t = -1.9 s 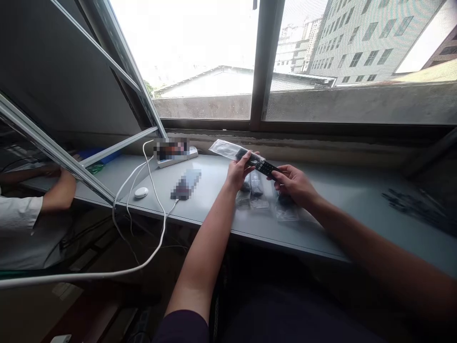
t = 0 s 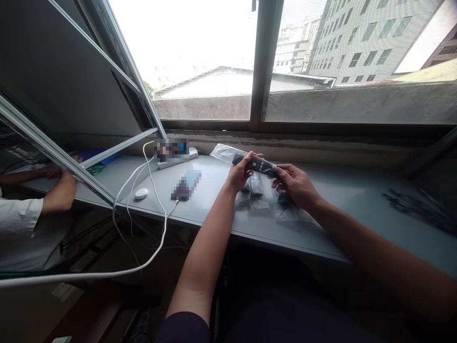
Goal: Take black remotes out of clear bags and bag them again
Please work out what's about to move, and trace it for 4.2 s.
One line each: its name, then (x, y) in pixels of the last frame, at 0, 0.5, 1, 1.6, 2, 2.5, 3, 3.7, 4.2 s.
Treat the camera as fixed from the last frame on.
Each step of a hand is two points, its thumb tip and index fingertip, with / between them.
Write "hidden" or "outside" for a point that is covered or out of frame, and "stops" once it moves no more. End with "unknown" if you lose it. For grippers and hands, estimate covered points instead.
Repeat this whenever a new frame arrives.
black remote: (256, 165) (244, 161) (244, 160) (240, 157) (234, 157) (234, 158) (242, 157) (252, 157) (263, 160)
clear plastic bag: (241, 159) (232, 159) (236, 158) (245, 161) (242, 160) (242, 160) (245, 161) (262, 158) (271, 163)
left hand: (254, 151)/(256, 154) (237, 147)/(239, 151) (245, 149)/(247, 151) (268, 166)/(266, 164) (263, 162)/(262, 156) (263, 163)/(265, 157) unknown
right hand: (275, 168)/(276, 170) (276, 168)/(273, 164) (270, 175)/(264, 168) (262, 187)/(258, 182) (276, 170)/(275, 164) (271, 174)/(264, 174) (277, 168)/(267, 169) (279, 165)/(285, 153) (278, 170)/(277, 160)

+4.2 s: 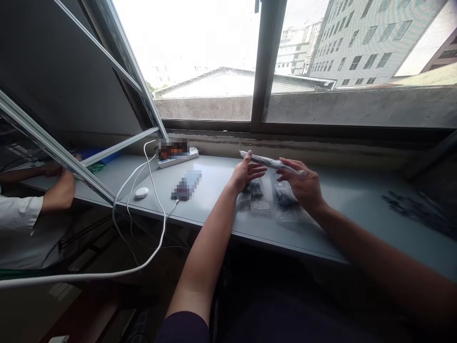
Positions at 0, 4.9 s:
black remote: (264, 161) (276, 180)
clear plastic bag: (272, 164) (277, 184)
left hand: (255, 151)/(258, 160) (254, 173)/(256, 170)
right hand: (278, 171)/(278, 161) (311, 157)/(307, 154)

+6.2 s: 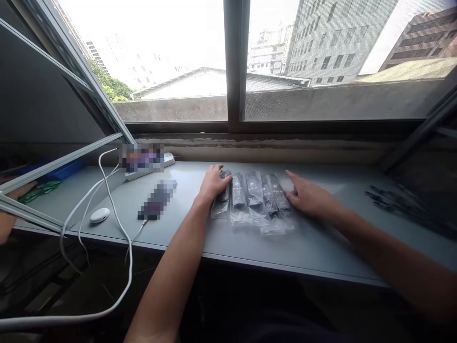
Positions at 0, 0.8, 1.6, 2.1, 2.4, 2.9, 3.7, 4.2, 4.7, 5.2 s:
black remote: (280, 194) (279, 192) (287, 176) (270, 198) (271, 199) (272, 199) (276, 207) (281, 214) (273, 209) (269, 202)
clear plastic bag: (283, 201) (281, 200) (287, 177) (275, 203) (276, 202) (276, 202) (273, 201) (271, 200) (262, 191) (255, 185)
left hand: (230, 177)/(224, 167) (232, 176)/(229, 169) (254, 167)/(253, 157) (257, 166)/(256, 169) (255, 164)/(255, 165) (262, 171)/(257, 167) (259, 173)/(254, 164) (258, 171)/(255, 163) (260, 173)/(253, 168) (255, 170)/(248, 163)
right hand: (286, 190)/(288, 172) (275, 195)/(276, 179) (285, 176)/(282, 179) (257, 184)/(263, 191) (258, 187)/(262, 196) (259, 189)/(265, 198) (260, 192)/(265, 205) stops

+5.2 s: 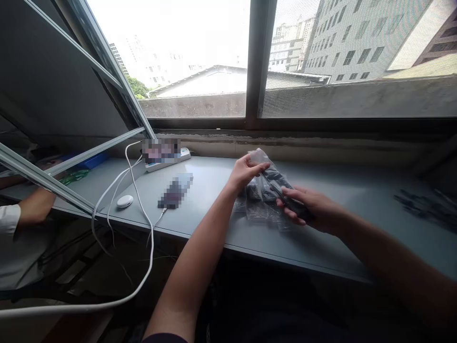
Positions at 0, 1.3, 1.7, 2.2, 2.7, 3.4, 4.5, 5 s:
black remote: (289, 196) (310, 187) (297, 202) (297, 201) (295, 206) (296, 207) (305, 191) (300, 196)
clear plastic bag: (275, 179) (253, 159) (254, 156) (253, 167) (253, 171) (254, 172) (252, 162) (265, 175)
left hand: (273, 165)/(265, 159) (256, 153)/(253, 153) (263, 151)/(270, 154) (240, 143)/(248, 146) (233, 147)/(241, 143) (234, 143)/(239, 146) (242, 155)/(243, 148) (269, 163)/(272, 153)
right hand: (278, 189)/(280, 198) (296, 174)/(288, 177) (285, 190)/(269, 196) (285, 191)/(271, 197) (283, 196)/(272, 205) (285, 195)/(271, 210) (296, 173)/(282, 187) (291, 177)/(277, 192)

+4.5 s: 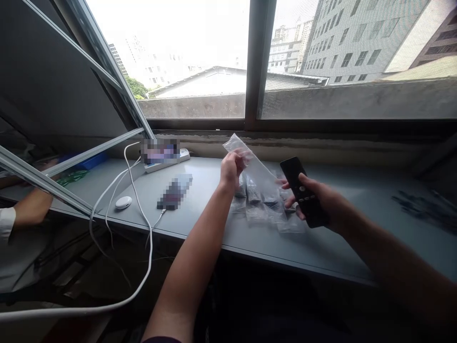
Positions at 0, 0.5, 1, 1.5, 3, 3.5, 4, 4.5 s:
clear plastic bag: (252, 163) (264, 176) (276, 175) (286, 173) (278, 168) (270, 158) (278, 167) (279, 169)
left hand: (242, 156)/(243, 150) (269, 164)/(271, 154) (264, 151)/(276, 151) (273, 159)/(277, 160) (278, 163)/(282, 173) (269, 163)/(270, 158) (280, 173)/(281, 164) (278, 166)/(280, 170)
right hand: (295, 174)/(282, 188) (290, 178)/(276, 193) (289, 179)/(276, 193) (287, 181)/(276, 193) (293, 179)/(278, 181) (297, 176)/(282, 180) (298, 179)/(281, 186) (295, 179)/(278, 184)

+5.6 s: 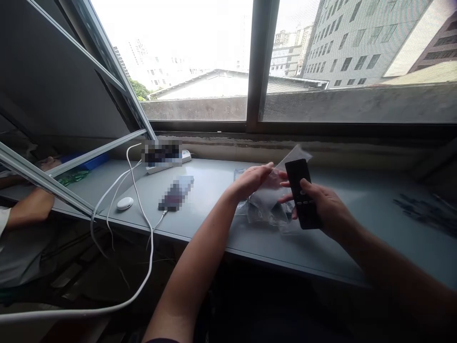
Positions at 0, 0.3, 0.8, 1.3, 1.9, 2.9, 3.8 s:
clear plastic bag: (281, 173) (275, 176) (273, 187) (287, 172) (275, 170) (276, 178) (221, 175)
left hand: (276, 164)/(283, 175) (276, 168)/(278, 170) (280, 174)/(277, 171) unknown

